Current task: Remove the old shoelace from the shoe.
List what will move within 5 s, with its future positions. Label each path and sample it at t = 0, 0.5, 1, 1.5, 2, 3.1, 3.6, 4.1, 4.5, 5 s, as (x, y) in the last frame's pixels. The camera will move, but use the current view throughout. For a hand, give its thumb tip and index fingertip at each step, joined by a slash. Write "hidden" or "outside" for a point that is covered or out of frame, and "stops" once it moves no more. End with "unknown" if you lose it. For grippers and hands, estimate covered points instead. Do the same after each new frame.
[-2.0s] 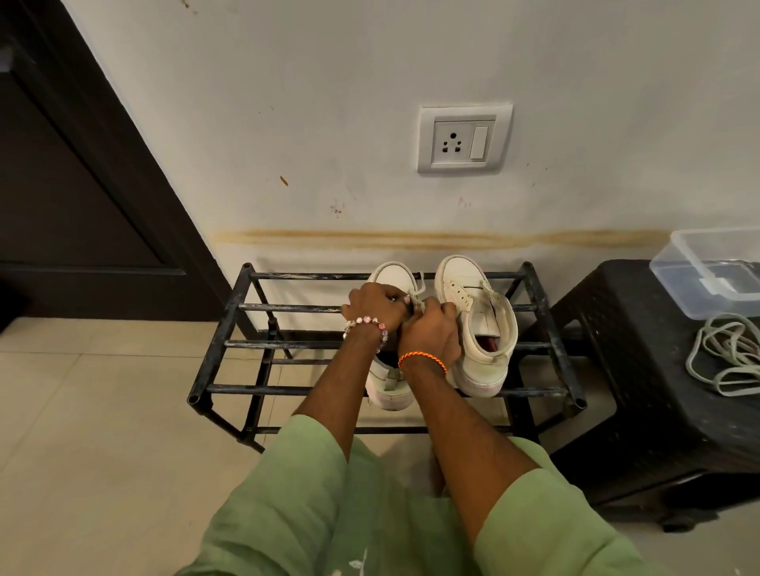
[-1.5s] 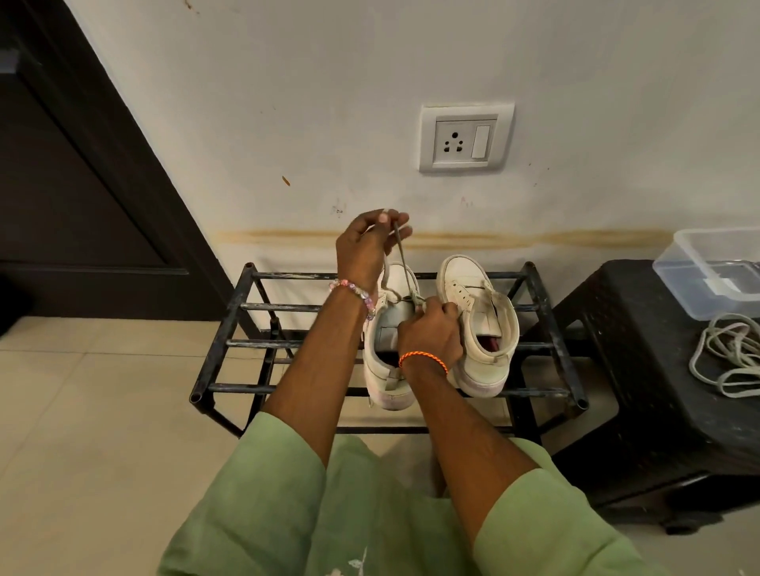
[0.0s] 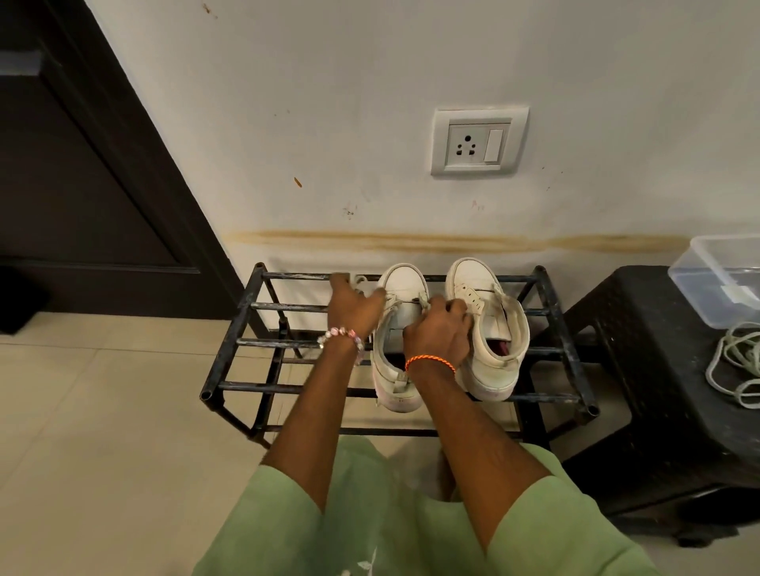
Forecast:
dingy off-white shoelace: (370, 289) (390, 305) (413, 280) (393, 302) (404, 294) (408, 272) (401, 298) (419, 267) (397, 293) (403, 301)
left hand: (381, 287)/(360, 280) (385, 301)/(365, 316) (397, 301)/(371, 315) (396, 303)/(372, 318) (392, 302)/(369, 319) (392, 303)/(380, 315) (390, 302)/(378, 315) (391, 302)/(380, 315) (389, 303)/(379, 316) (386, 297)/(383, 314)
right hand: (425, 319)/(436, 301) (409, 300)/(406, 298) (430, 277)/(421, 266) (406, 299)/(413, 301) (411, 283)/(409, 278) (423, 262)/(416, 257) (408, 295)/(408, 289) (426, 259)/(414, 255) (397, 299)/(406, 286) (406, 270)/(413, 294)

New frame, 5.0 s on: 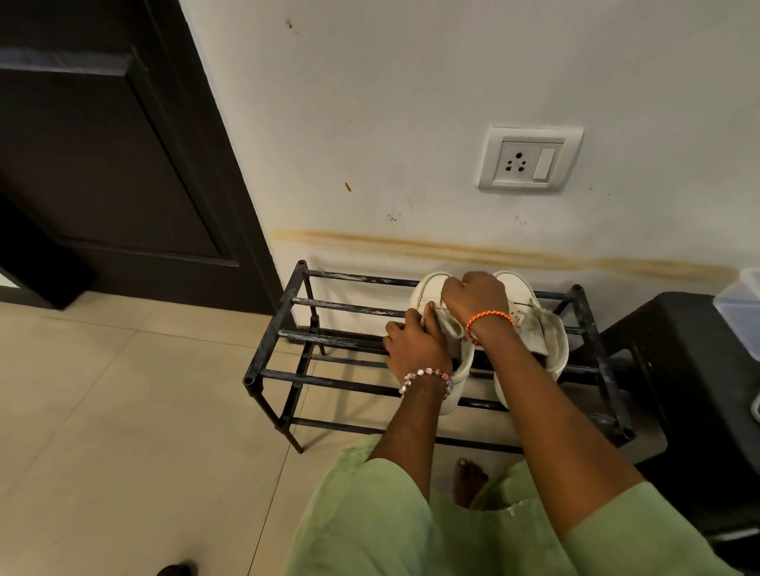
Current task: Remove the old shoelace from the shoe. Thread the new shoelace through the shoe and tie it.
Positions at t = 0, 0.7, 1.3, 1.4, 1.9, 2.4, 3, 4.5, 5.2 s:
dingy off-white shoelace: (444, 308) (482, 286) outside outside outside outside stops
clean white shoelace: hidden hidden outside outside outside outside outside (650, 278) (589, 280)
left hand: (429, 302)/(421, 319) (474, 281)/(471, 260) outside outside outside outside outside (492, 306)/(499, 328) (569, 196)/(607, 193)
right hand: (450, 278)/(455, 302) (481, 255)/(470, 280) outside outside outside outside outside (657, 263)/(679, 247) (633, 275)/(622, 250)

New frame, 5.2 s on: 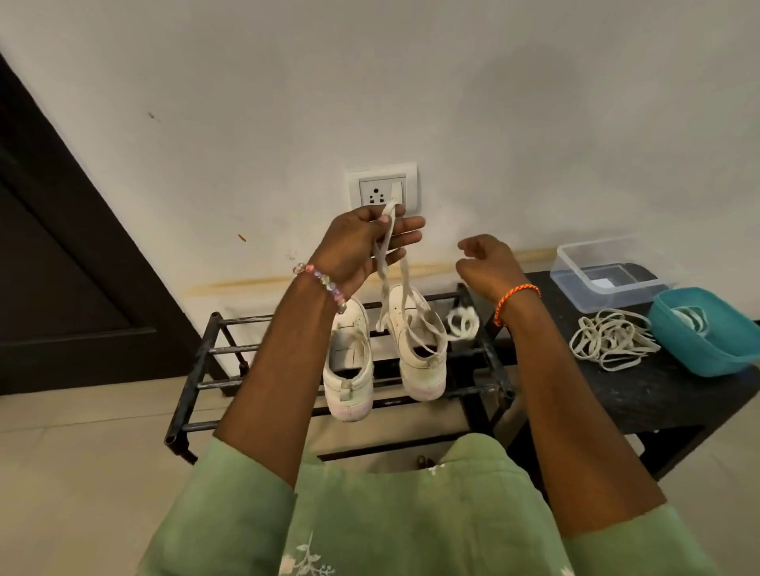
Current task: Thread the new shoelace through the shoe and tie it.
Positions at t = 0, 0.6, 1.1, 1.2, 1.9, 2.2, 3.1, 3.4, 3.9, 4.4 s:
white sneaker: (348, 360) (348, 360) (348, 360) (348, 360) (348, 360) (348, 360) (348, 360) (342, 346) (346, 355) (307, 355)
white sneaker: (418, 343) (418, 343) (418, 343) (418, 343) (418, 343) (418, 343) (418, 343) (418, 343) (414, 339) (386, 343)
clean white shoelace: (404, 279) (433, 213) (425, 299) (415, 289) (417, 317) (413, 311) (462, 272) (454, 323) (420, 403) (420, 403)
left hand: (387, 219)/(407, 214) (370, 233)/(379, 217) (355, 238)/(369, 245) (389, 206)/(408, 231) (406, 266)/(385, 280) (394, 319)/(390, 305) (415, 266)/(421, 246) (411, 325)/(371, 303) (353, 335)/(344, 316) (292, 344)/(296, 320)
right hand: (461, 266)/(454, 249) (473, 210)/(453, 225) (467, 261)/(468, 269) (464, 255)/(471, 262) (402, 293)/(423, 292) (410, 314)/(420, 304) (480, 225)/(471, 239) (450, 299)/(453, 300) (423, 323)/(422, 317) (400, 330)/(394, 329)

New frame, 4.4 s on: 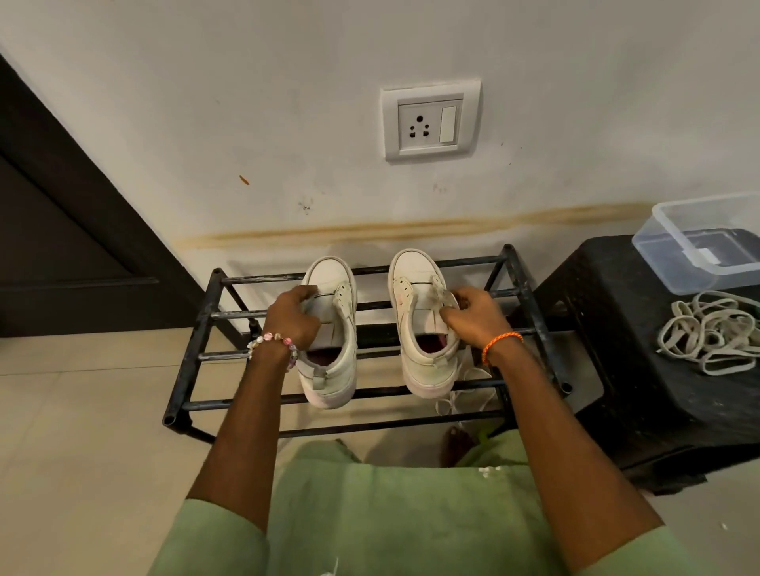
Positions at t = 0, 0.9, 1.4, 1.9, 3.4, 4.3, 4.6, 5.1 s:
white sneaker: (328, 333) (324, 315) stops
clean white shoelace: (457, 398) (467, 290) (435, 279) (458, 294) (439, 231) (423, 288) stops
left hand: (310, 320)/(314, 290) (426, 243)/(427, 243) (423, 275)/(423, 273) (430, 281)/(426, 273) (430, 284)/(402, 259) (399, 287)/(399, 284) stops
right hand: (442, 309)/(435, 307) (434, 250)/(434, 249) (440, 281)/(437, 275) (445, 286)/(445, 281) (434, 177)/(431, 176) (414, 278)/(412, 277) (413, 280)/(409, 278) (419, 281)/(406, 283)

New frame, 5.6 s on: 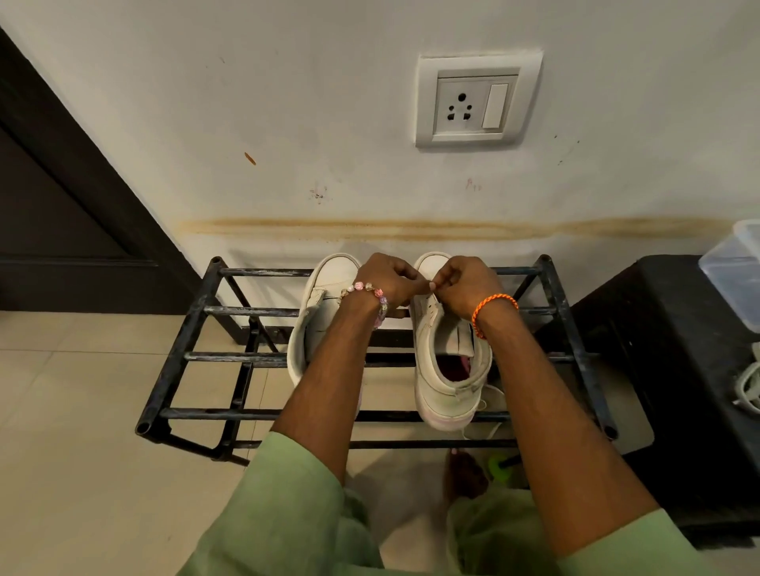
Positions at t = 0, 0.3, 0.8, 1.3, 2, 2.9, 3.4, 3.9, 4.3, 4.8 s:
clean white shoelace: (430, 287) (420, 279) (392, 229) (419, 294) (427, 255) (410, 303) (389, 298) (414, 312) (402, 300) (407, 316)
left hand: (432, 288)/(423, 285) (420, 271)/(418, 276) (363, 145)/(365, 145) (420, 261)/(417, 273) (428, 213)/(432, 225) (423, 283)/(410, 290) (402, 254)/(383, 264) (421, 288)/(412, 287) (406, 281)/(411, 285) (421, 284)/(403, 291)
right hand: (433, 289)/(434, 284) (447, 277)/(455, 264) (459, 317)/(474, 298) (458, 312)/(473, 299) (457, 311)/(475, 298) (450, 313)/(475, 297) (449, 309)/(469, 296) (468, 291)/(464, 285) (468, 289)/(468, 292) (444, 283)/(463, 287)

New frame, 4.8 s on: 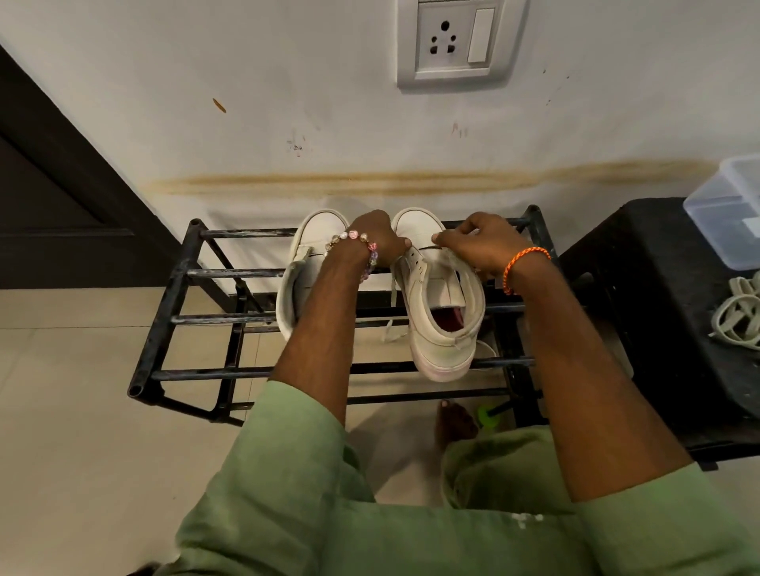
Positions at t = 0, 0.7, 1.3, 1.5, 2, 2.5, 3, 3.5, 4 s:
clean white shoelace: (395, 271) (381, 263) (395, 284) (405, 257) (399, 267) (441, 241) (441, 128) hidden hidden
left hand: (409, 237)/(390, 245) (387, 214)/(377, 221) (413, 235)/(394, 243) (409, 242)/(395, 244) (414, 217)/(416, 237) (428, 175)/(441, 189) outside unknown
right hand: (432, 233)/(451, 237) (435, 240)/(453, 238) (460, 241)/(459, 243) (458, 241)/(461, 245) (460, 219)/(462, 244) (476, 216)/(471, 221) outside unknown

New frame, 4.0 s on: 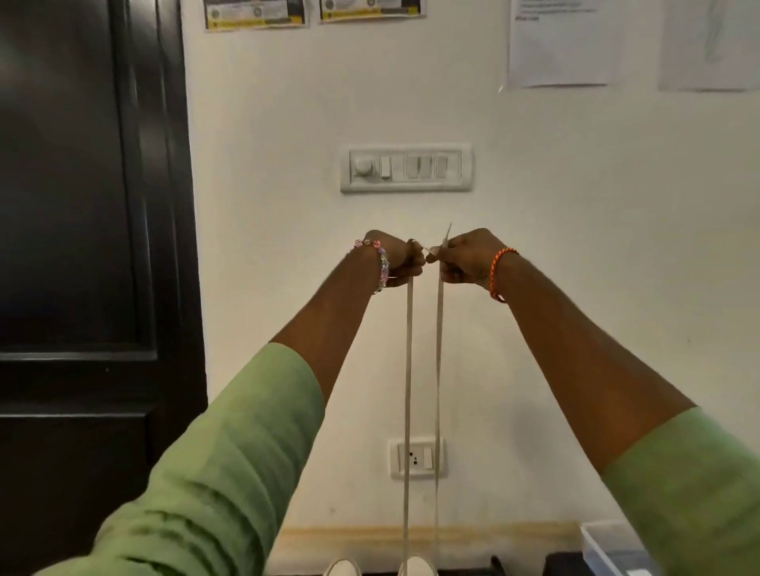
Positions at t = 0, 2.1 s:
clean white shoelace: (411, 380) (431, 375)
left hand: (415, 246)/(423, 252) (436, 246)/(435, 247)
right hand: (432, 252)/(432, 261) (436, 234)/(437, 232)

